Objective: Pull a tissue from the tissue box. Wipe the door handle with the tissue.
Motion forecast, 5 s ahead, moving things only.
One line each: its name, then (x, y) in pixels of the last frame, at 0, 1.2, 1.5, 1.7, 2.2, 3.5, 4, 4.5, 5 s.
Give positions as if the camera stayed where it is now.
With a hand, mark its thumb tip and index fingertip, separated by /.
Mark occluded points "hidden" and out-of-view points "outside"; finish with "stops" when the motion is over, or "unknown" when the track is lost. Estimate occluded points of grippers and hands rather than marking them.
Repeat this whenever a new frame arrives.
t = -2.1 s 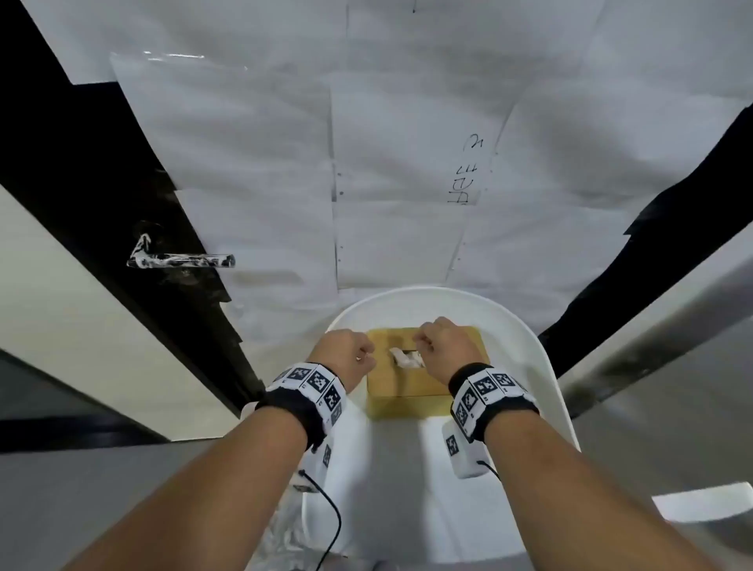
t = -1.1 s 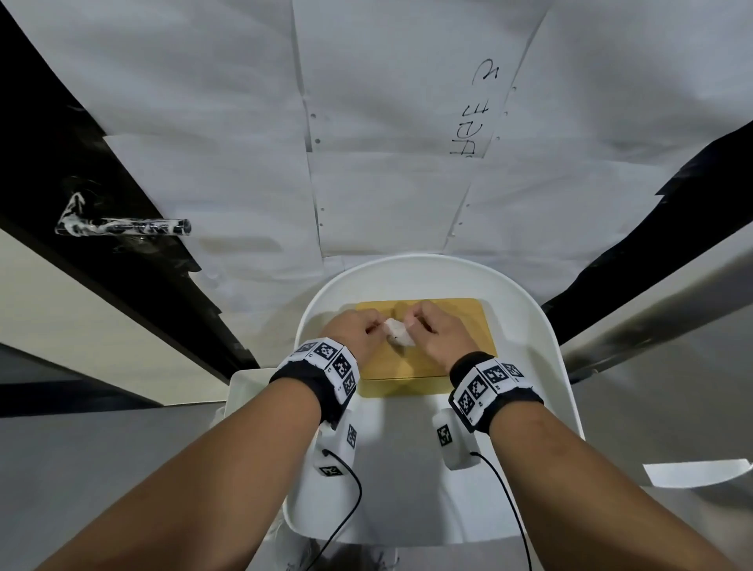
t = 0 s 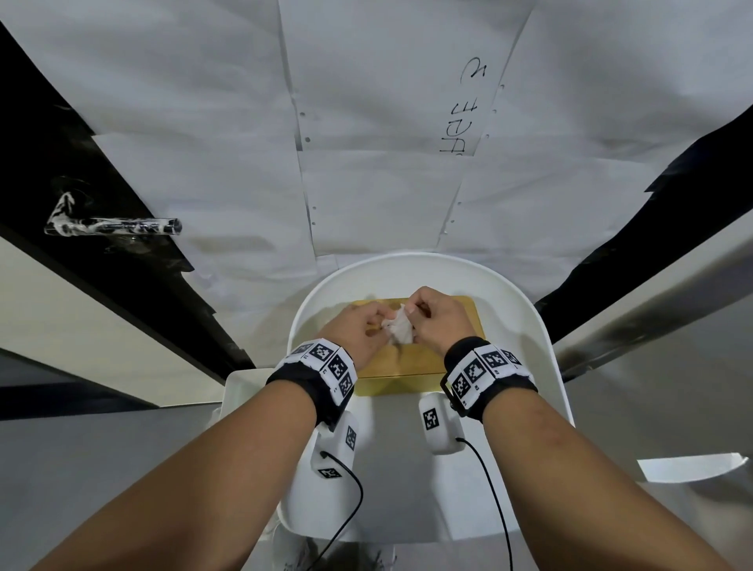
white tissue: (400, 326) (412, 292) (414, 295) (413, 301) (405, 311) (362, 310) (294, 315) (137, 311) (43, 284)
left hand: (393, 332)/(394, 321) (398, 336)/(398, 329) (393, 322)/(389, 296) (397, 319)/(394, 290) (378, 291)/(374, 303) (330, 287)/(332, 293) (261, 277)/(259, 308) (107, 266)/(90, 312) outside/(13, 261)
right hand: (408, 309)/(406, 315) (445, 243)/(440, 250) (441, 250)/(438, 257) (423, 262)/(427, 255) (437, 286)/(424, 277) (385, 287)/(376, 288) (322, 278)/(322, 298) (181, 268)/(202, 303) (106, 249)/(99, 261)

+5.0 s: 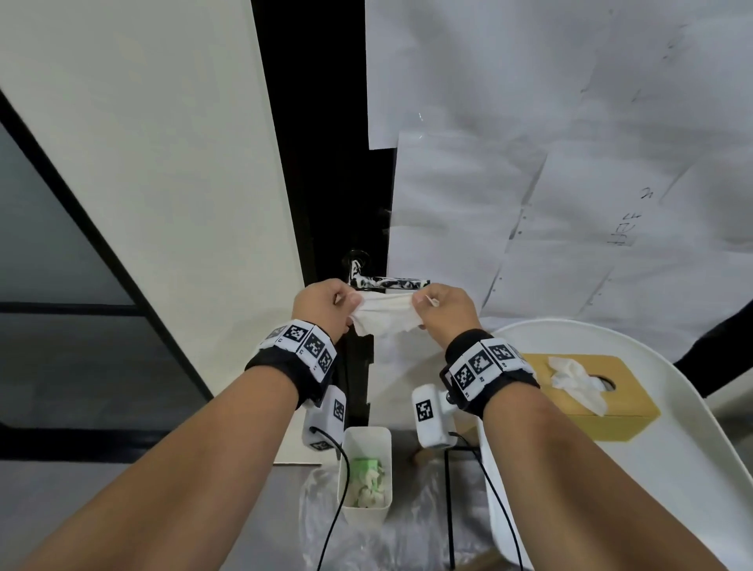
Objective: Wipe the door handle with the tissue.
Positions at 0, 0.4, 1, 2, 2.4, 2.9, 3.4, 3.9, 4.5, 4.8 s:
white tissue: (385, 313) (373, 284) (395, 260) (399, 284) (403, 286) (411, 286) (409, 286) (409, 284) (400, 285) (416, 284)
left hand: (353, 292)/(355, 299) (333, 264)/(341, 265) (325, 230)/(316, 236) (313, 227)/(294, 229) stops
right hand: (414, 294)/(410, 302) (407, 266)/(399, 276) (412, 233)/(405, 246) (410, 275)/(412, 288) (414, 279)/(412, 282) (425, 281)/(421, 287) (417, 276)/(418, 283) (422, 281)/(416, 283) (421, 287)/(411, 288) (433, 285)/(424, 286)

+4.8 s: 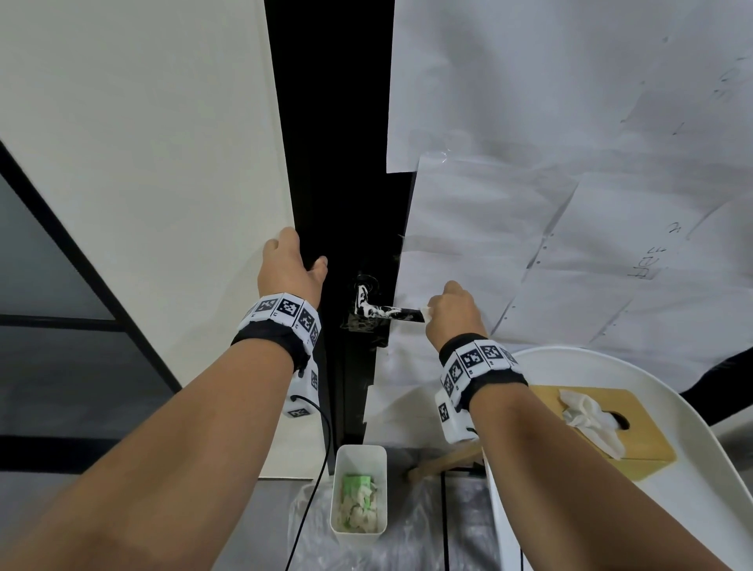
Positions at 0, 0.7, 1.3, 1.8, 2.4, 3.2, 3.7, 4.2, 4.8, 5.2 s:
white tissue: (427, 314) (433, 319) (441, 310) (409, 315) (408, 309) (416, 303) (392, 300) (410, 307) (417, 302) (388, 316)
right hand: (447, 316)/(436, 316) (448, 321)/(445, 327) (454, 316)/(449, 319) (431, 319)/(420, 318) (426, 316)/(413, 300) (427, 305)/(417, 304) (407, 294)/(396, 293) (431, 309)/(423, 304) (433, 301)/(424, 293) (408, 320)/(398, 312)

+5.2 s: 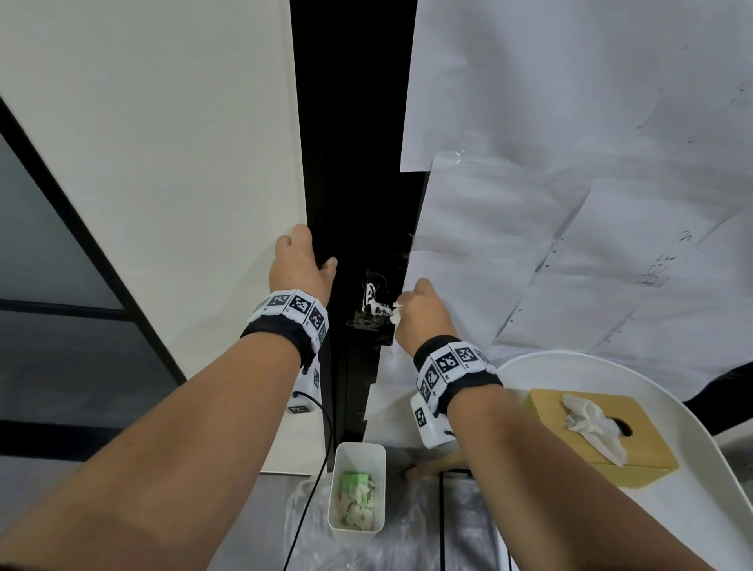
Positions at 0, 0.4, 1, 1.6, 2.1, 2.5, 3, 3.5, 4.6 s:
white tissue: (395, 314) (410, 315) (399, 306) (399, 308) (412, 311) (380, 309) (404, 306) (394, 310) (369, 300)
left hand: (330, 258)/(308, 250) (329, 259)/(308, 249) (329, 259)/(308, 248) (329, 260)/(307, 249) (329, 261)/(308, 250) (329, 260)/(308, 250) (329, 261)/(307, 248) (334, 262)/(308, 252) (355, 290)/(353, 283)
right hand: (415, 318)/(405, 311) (423, 322)/(417, 316) (416, 321)/(411, 319) (416, 317)/(407, 309) (423, 313)/(415, 306) (395, 307)/(386, 300) (417, 317)/(411, 307) (414, 303)/(400, 307) (375, 285)/(369, 287)

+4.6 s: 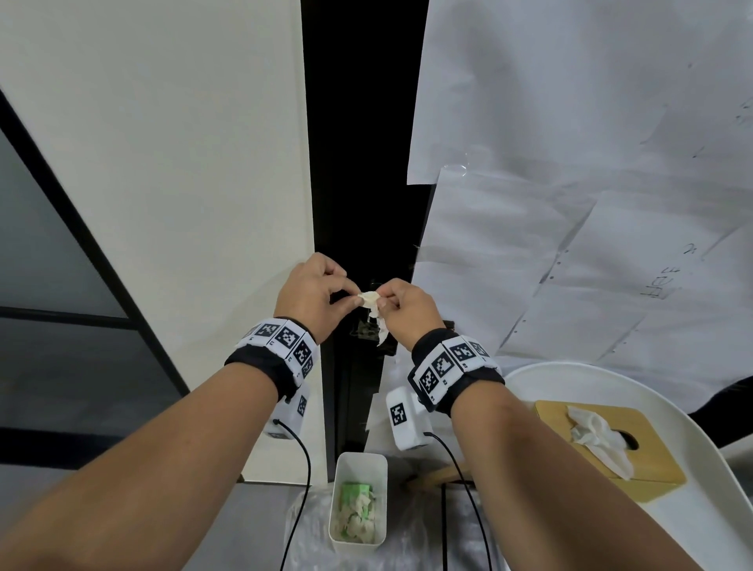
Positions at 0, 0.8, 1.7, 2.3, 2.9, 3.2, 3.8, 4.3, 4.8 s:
white tissue: (374, 311) (372, 313) (378, 315) (376, 321) (370, 315) (384, 322) (392, 328) (386, 323) (383, 320)
left hand: (361, 301)/(359, 294) (336, 293)/(359, 280) (359, 300)/(348, 300) (377, 303)/(380, 290) (365, 282)/(353, 297) (384, 296)/(371, 306) (387, 300)/(378, 299) (389, 306)/(377, 308) (382, 315)/(377, 305)
right hand: (380, 296)/(375, 298) (405, 287)/(391, 289) (403, 285)/(399, 270) (399, 296)/(394, 281) (423, 300)/(408, 295) (422, 316)/(414, 314) stops

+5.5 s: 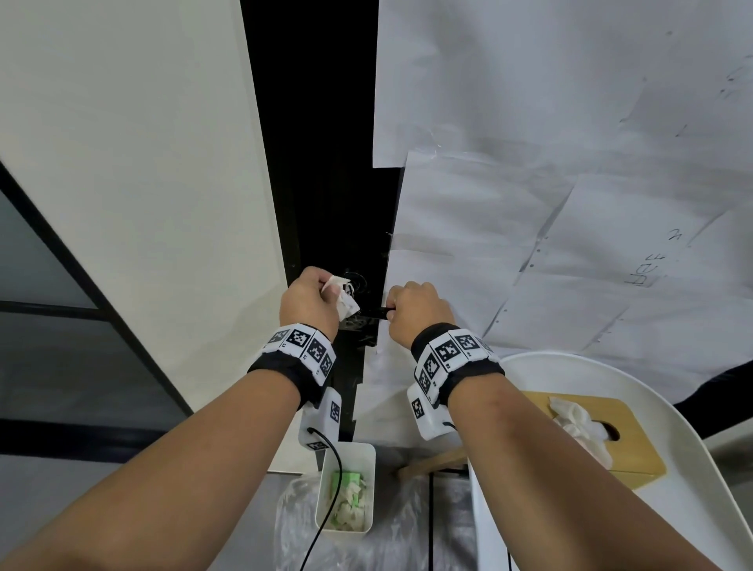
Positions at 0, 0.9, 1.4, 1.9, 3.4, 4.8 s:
white tissue: (342, 298) (355, 289) (355, 295) (352, 303) (358, 290) (353, 293)
left hand: (331, 282)/(330, 280) (358, 286)/(346, 287) (352, 278)/(350, 288) (342, 289)/(348, 290) (348, 287)/(351, 281) (356, 289)/(345, 284)

